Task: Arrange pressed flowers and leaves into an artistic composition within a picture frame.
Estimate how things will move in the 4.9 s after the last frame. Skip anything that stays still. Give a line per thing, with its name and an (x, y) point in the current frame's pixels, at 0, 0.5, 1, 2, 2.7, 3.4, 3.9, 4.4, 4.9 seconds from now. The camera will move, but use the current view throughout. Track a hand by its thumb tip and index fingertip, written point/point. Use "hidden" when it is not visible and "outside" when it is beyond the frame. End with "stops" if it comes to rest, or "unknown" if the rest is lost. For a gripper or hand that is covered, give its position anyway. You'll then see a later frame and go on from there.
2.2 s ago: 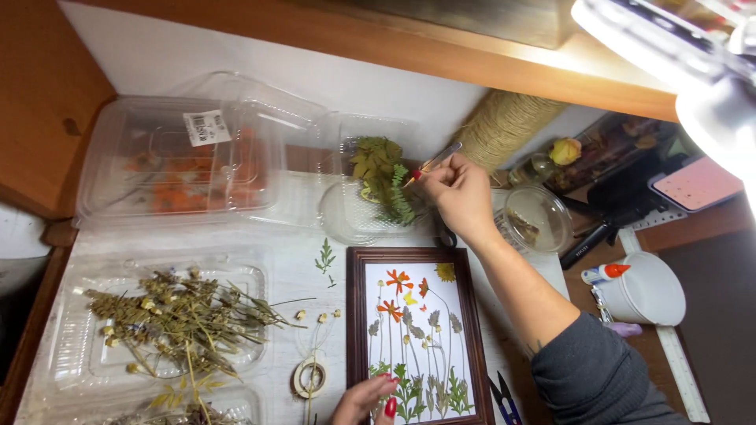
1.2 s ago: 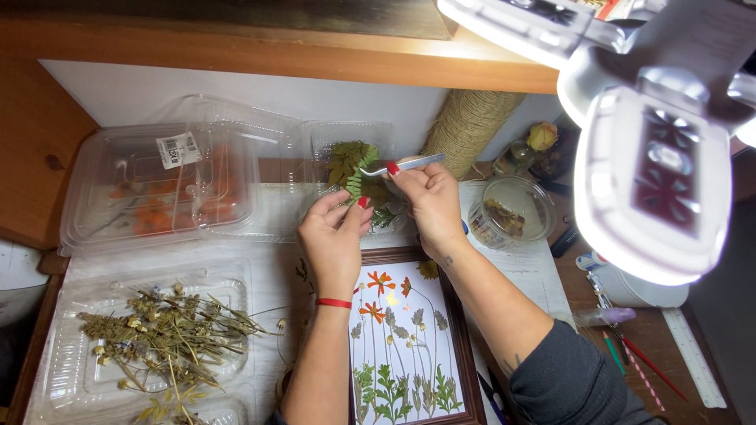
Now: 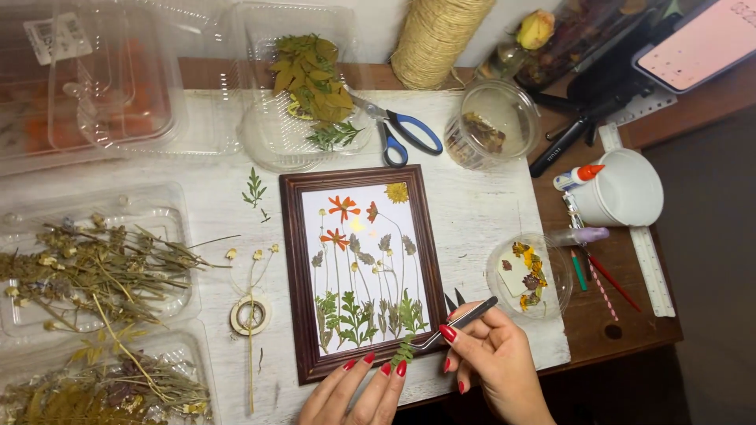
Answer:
curved metal tweezers: (459, 322) (450, 324) (458, 312) (435, 267) (419, 263) (415, 266) (453, 268) (472, 367) (449, 369)
small green fern frond: (403, 351) (393, 360) (391, 361) (397, 299) (389, 302) (383, 305) (411, 284) (399, 324) (415, 334)
left hand: (396, 396)/(400, 374) (387, 392)/(395, 376) (388, 393)/(393, 382) (384, 389)/(380, 380) (395, 385)/(370, 355) (395, 385)/(371, 357) (385, 387)/(372, 370) (389, 343)/(399, 324) (401, 364)/(427, 365)
right hand: (452, 335)/(450, 320) (443, 337)/(442, 322) (451, 321)/(451, 309) (427, 282)/(426, 272) (415, 279)/(414, 271) (409, 282)/(413, 278) (450, 279)/(447, 269) (457, 362)/(477, 356) (468, 371)/(465, 370)

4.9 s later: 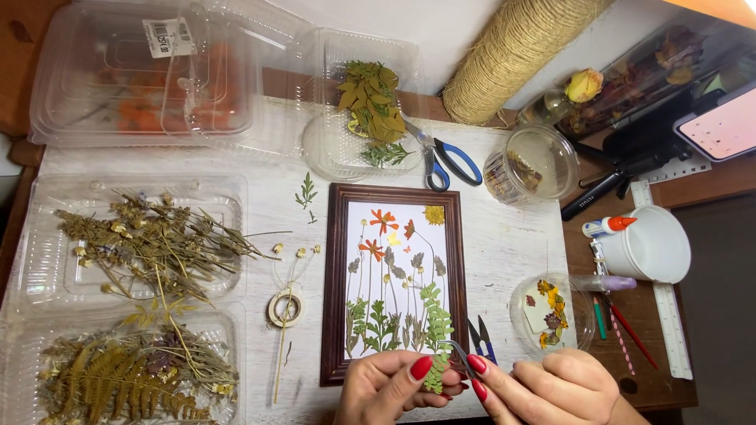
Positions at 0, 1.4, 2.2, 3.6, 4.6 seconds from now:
curved metal tweezers: (468, 365) (460, 321) (432, 280) (458, 286) (457, 333)
small green fern frond: (436, 333) (426, 310) (403, 305) (415, 319) (431, 320)
left hand: (419, 360)/(441, 367) (393, 328)/(388, 317) (431, 418)/(403, 406) (387, 387)/(382, 369) (426, 324)/(419, 309)
right hand: (484, 370)/(483, 366) (452, 324)/(460, 310) (426, 298)/(425, 283) (454, 296)/(463, 280) (459, 338)/(457, 325)

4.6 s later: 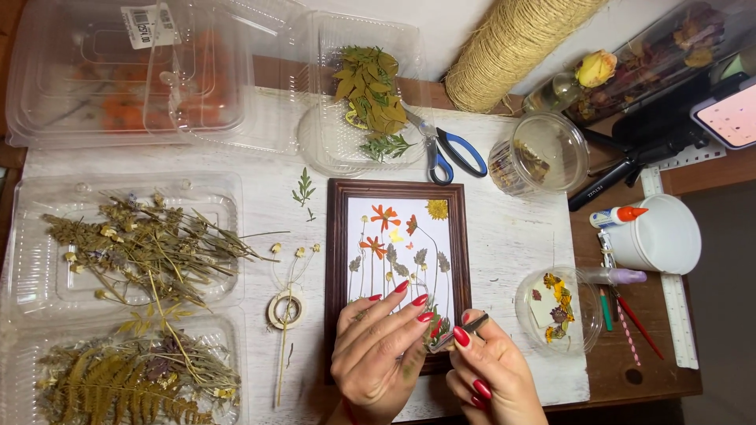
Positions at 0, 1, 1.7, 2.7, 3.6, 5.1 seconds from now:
curved metal tweezers: (461, 333) (469, 288) (459, 295) (450, 293) (506, 268) (438, 283)
small green fern frond: (433, 321) (410, 324) (408, 310) (403, 311) (402, 309) (395, 309)
left hand: (429, 330)/(422, 316) (426, 349)/(425, 339) (412, 398)/(403, 375) (423, 402)/(407, 356) (398, 408)/(392, 403) (396, 411)/(377, 378)
right hand: (463, 339)/(461, 324) (465, 305)/(471, 306) (450, 302)/(449, 294) (445, 301)/(445, 300) (506, 272)/(503, 267) (436, 289)/(433, 281)

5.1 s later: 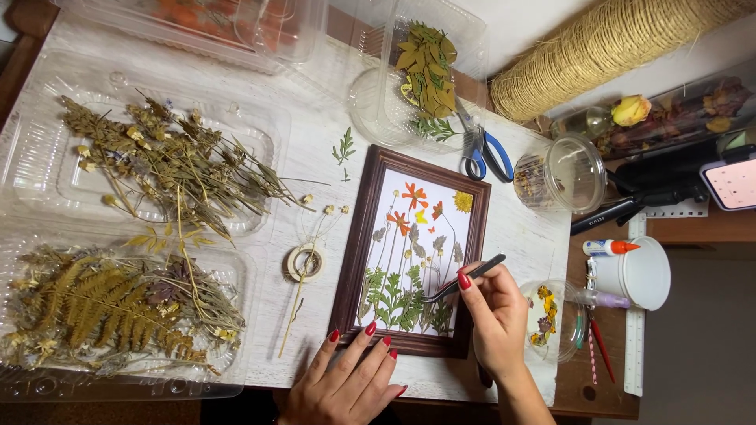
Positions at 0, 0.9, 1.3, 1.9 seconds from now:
curved metal tweezers: (468, 277) (481, 294) (494, 271) (521, 268)
left hand: (400, 390)/(390, 355) (406, 393)/(388, 338) (399, 406)/(387, 355) (390, 403)/(384, 356)
right hand: (466, 283)/(463, 274) (479, 300)/(477, 293) (496, 275)/(492, 269) (517, 272)/(515, 266)

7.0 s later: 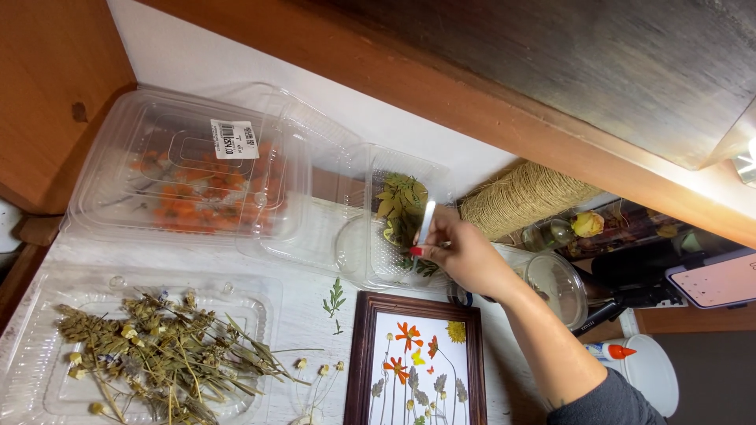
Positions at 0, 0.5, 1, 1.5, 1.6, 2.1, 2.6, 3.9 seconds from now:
curved metal tweezers: (424, 226) (431, 234) (426, 247) (416, 263) (415, 264) (415, 256) (418, 243) (471, 368)
right hand: (423, 252)/(423, 241) (431, 256)/(437, 249) (424, 267)/(435, 263) (418, 278)/(427, 271) (416, 280)/(424, 271) (414, 271)/(426, 265) (419, 265)/(426, 258) (470, 369)/(478, 370)

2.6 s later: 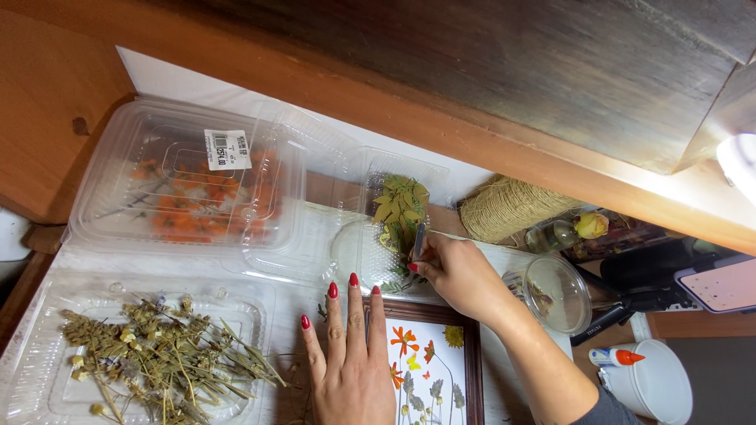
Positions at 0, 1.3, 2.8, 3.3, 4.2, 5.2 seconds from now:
curved metal tweezers: (418, 244) (465, 374) (487, 410) outside outside outside
tiny green leaf sprig: (400, 274) hidden outside outside outside outside
left hand: (376, 337)/(370, 289) (398, 376)/(397, 344) (369, 401)/outside outside outside outside
right hand: (419, 267)/(426, 260) (465, 374)/(471, 376) outside/(475, 419) outside outside outside

